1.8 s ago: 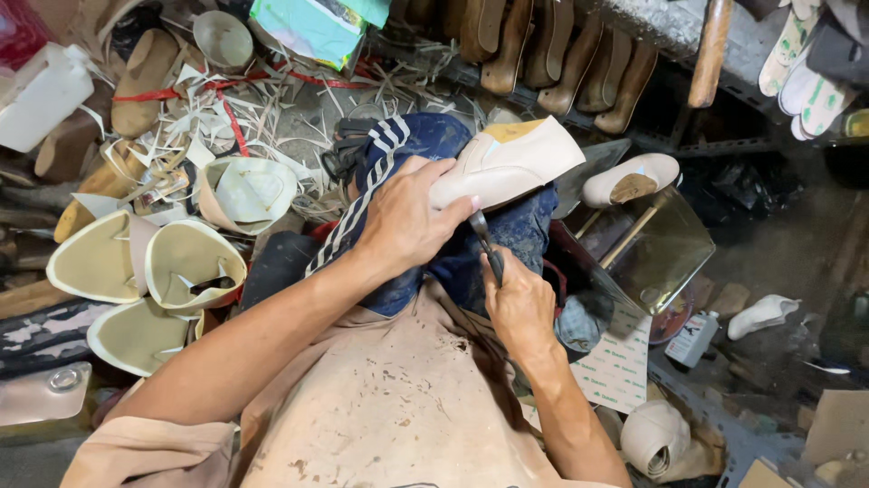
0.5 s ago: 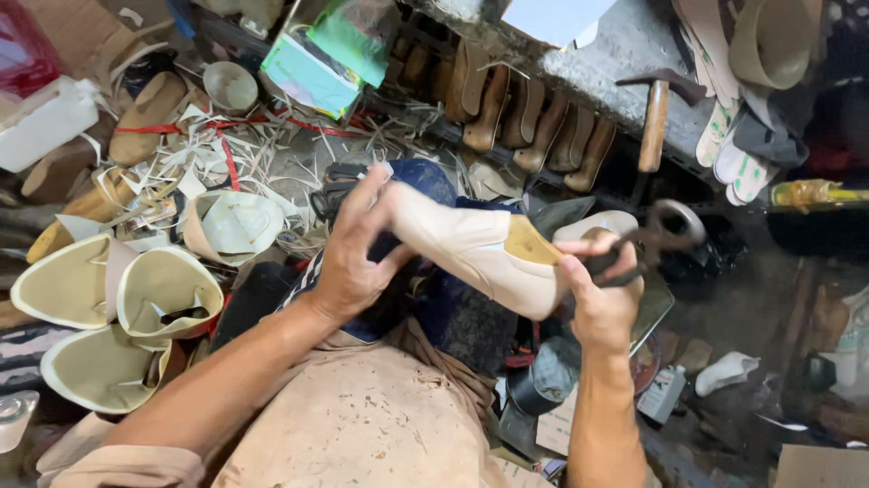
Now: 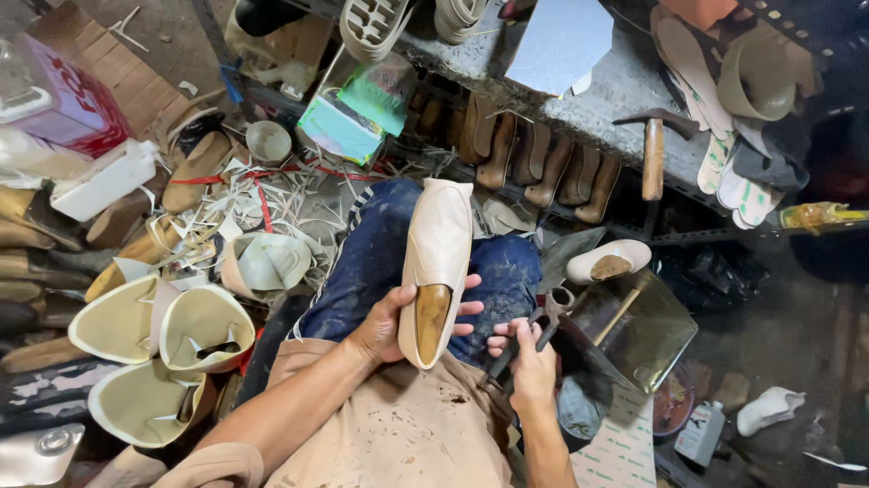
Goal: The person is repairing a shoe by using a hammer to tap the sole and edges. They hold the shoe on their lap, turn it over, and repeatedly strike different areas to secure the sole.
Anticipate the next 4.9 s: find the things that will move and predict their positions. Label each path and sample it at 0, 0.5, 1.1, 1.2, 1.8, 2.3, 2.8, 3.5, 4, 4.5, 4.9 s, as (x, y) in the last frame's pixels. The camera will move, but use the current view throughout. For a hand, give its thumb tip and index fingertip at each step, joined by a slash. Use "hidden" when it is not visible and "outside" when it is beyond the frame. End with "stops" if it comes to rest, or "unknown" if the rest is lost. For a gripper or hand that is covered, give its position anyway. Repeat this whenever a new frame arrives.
cream shoe on a wooden last: (436, 268) (445, 273) (437, 301) (437, 302) (435, 292) (436, 294) (442, 309) (441, 302) (447, 318) (440, 298) (464, 312)
left hand: (414, 291)/(471, 279) (419, 291)/(471, 276) (412, 265)/(454, 250) (411, 259)/(452, 251) (396, 249)/(451, 253) (401, 243)/(457, 247) (412, 239)/(481, 257) (412, 240)/(474, 250) (421, 256)/(493, 268) (416, 247)/(470, 248) (419, 309)/(467, 336)

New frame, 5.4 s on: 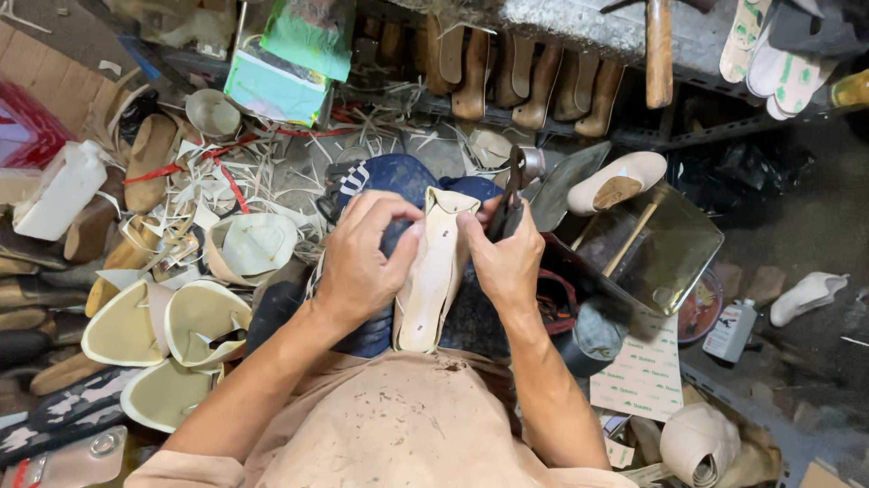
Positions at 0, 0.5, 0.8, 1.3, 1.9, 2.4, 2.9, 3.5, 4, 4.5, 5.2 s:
cream shoe on a wooden last: (432, 268) (432, 283) (435, 272) (414, 229) (450, 271) (449, 276) (441, 250) (437, 245) (434, 233) (433, 231) (431, 244)
black-handled metal pincers: (513, 190) (537, 203) (529, 203) (478, 308) (473, 380) (480, 384) (454, 325) (452, 316) (440, 305) (437, 296) (430, 317)
left hand: (420, 226)/(422, 214) (476, 218)/(463, 205) (457, 226)/(463, 200) (413, 253)/(409, 194) (439, 306)/(453, 269) (441, 321)/(456, 284) (437, 283)/(436, 240) (433, 276)/(428, 237) (424, 268)/(410, 225) (418, 258)/(402, 215) (405, 288)/(409, 240)
right hand: (464, 215)/(486, 210) (484, 228)/(497, 216) (480, 227)/(495, 214) (466, 334)/(450, 301) (479, 420)/(433, 390) (478, 408)/(450, 408) (451, 354)/(440, 352) (449, 340)/(433, 333) (441, 329)/(423, 324) (434, 318)/(418, 314) (429, 338)/(428, 330)

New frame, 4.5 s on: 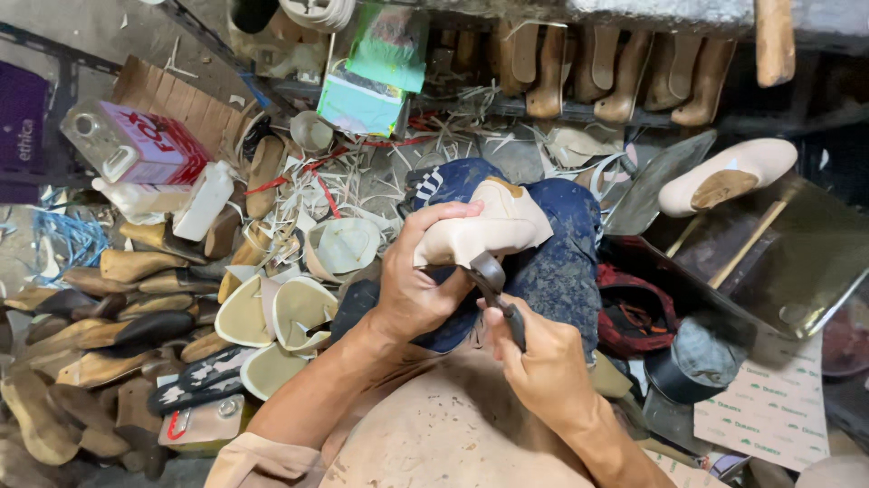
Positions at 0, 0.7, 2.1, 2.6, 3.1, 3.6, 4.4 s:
black-handled metal pincers: (500, 293) (495, 314) (499, 281) (507, 301) (506, 284) (550, 375) (510, 298)
left hand: (478, 255)/(460, 211) (466, 283)/(467, 236) (446, 242)/(449, 202) (443, 242)/(442, 198) (446, 241)/(451, 205) (446, 237)/(451, 203) (458, 256)/(470, 222)
right hand: (496, 315)/(482, 311) (494, 335)/(494, 327) (510, 305)/(503, 305) (507, 325)/(489, 304) (516, 303)/(507, 295) (560, 366)/(516, 346) (516, 330)/(492, 287)

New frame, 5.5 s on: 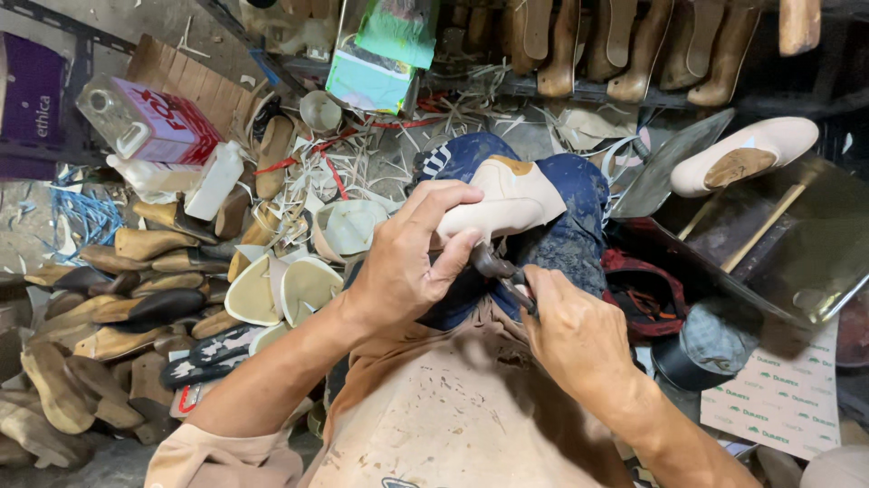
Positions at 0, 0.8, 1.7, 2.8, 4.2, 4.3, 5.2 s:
cream shoe on a wooden last: (502, 201) (503, 192) (501, 200) (496, 200) (507, 199) (504, 199) (499, 230)
black-handled metal pincers: (508, 275) (506, 255) (483, 271) (502, 269) (506, 269) (506, 274) (556, 371)
left hand: (473, 234)/(479, 195) (458, 203)/(466, 170) (459, 217)/(463, 182) (457, 227)/(456, 191) (461, 217)/(468, 186) (459, 221)/(466, 191) (459, 237)/(461, 199)
right hand: (527, 300)/(525, 282) (518, 266)/(517, 253) (497, 293)/(487, 264) (511, 290)/(499, 280) (510, 288)/(493, 262) (512, 292)/(494, 273) (568, 370)/(557, 338)

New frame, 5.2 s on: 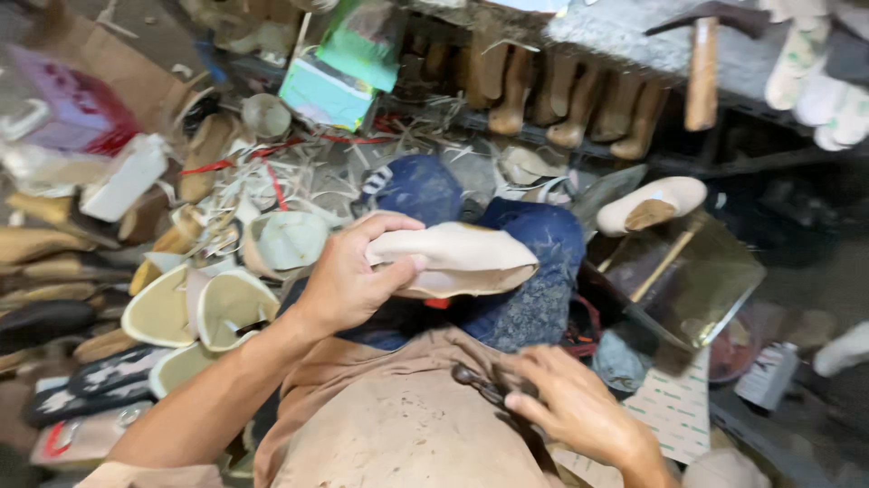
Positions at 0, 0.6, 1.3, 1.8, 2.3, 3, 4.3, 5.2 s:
cream shoe on a wooden last: (455, 258) (464, 264) (451, 263) (448, 266) (439, 280) (443, 277) (482, 256) (477, 258)
black-handled metal pincers: (494, 393) (498, 371) stops
wooden-handled hammer: (702, 65) (703, 50) (445, 268) (467, 293) (453, 271) (505, 273) (596, 291) (541, 301)
left hand: (417, 262)/(420, 225) (432, 271)/(436, 228) (440, 266)/(439, 225) (421, 282)/(432, 237) (421, 299)/(439, 256) (415, 300)/(427, 253) (465, 292)/(467, 243) (459, 290)/(457, 244)
right hand: (510, 393)/(499, 362) (697, 73)/(714, 58) (454, 272)/(474, 270) (483, 297)/(489, 278) (475, 285)/(476, 271) (511, 283)/(509, 303) (569, 295)/(558, 290) (523, 295)/(525, 294)

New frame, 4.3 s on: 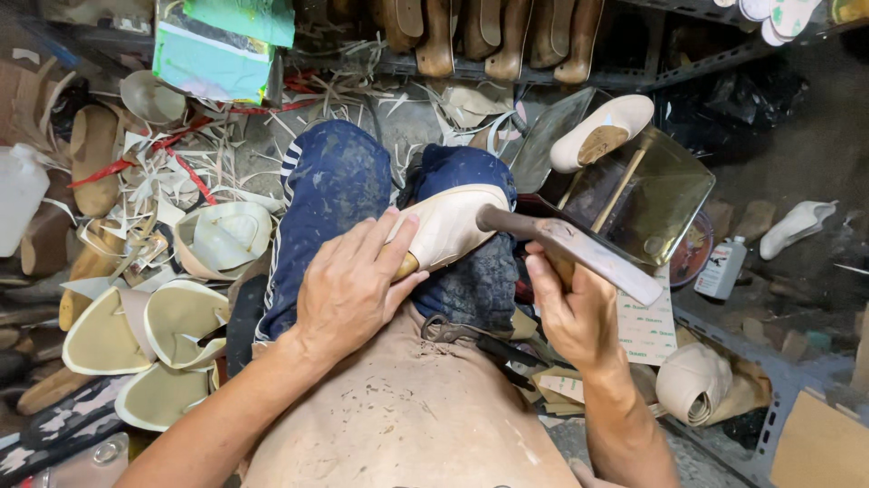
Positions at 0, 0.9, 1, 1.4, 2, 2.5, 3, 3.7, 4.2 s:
cream shoe on a wooden last: (437, 230) (433, 234) (434, 234) (437, 235) (406, 244) (400, 231) (408, 239) (404, 248) (405, 256)
black-handled metal pincers: (478, 346) (478, 346) (478, 346) (478, 346) (478, 346) (478, 346) (478, 346) (529, 357) (498, 299)
wooden-handled hammer: (563, 260) (508, 280) (507, 288) (515, 232) (651, 54) outside outside stops
left hand: (426, 273)/(418, 219) (419, 272)/(408, 222) (419, 272)/(408, 222) (425, 275)/(412, 225) (423, 358)/(417, 330) (397, 272)/(398, 238) (355, 198)/(416, 185) (360, 207)/(408, 201) (403, 227)/(365, 202)
right hand: (536, 258)/(524, 254) (488, 269)/(490, 265) (486, 281)/(492, 274) (498, 229)/(500, 236) (633, 59)/(649, 20) outside (493, 285)/(491, 276) (555, 339)/(496, 330) (483, 303)/(474, 266)

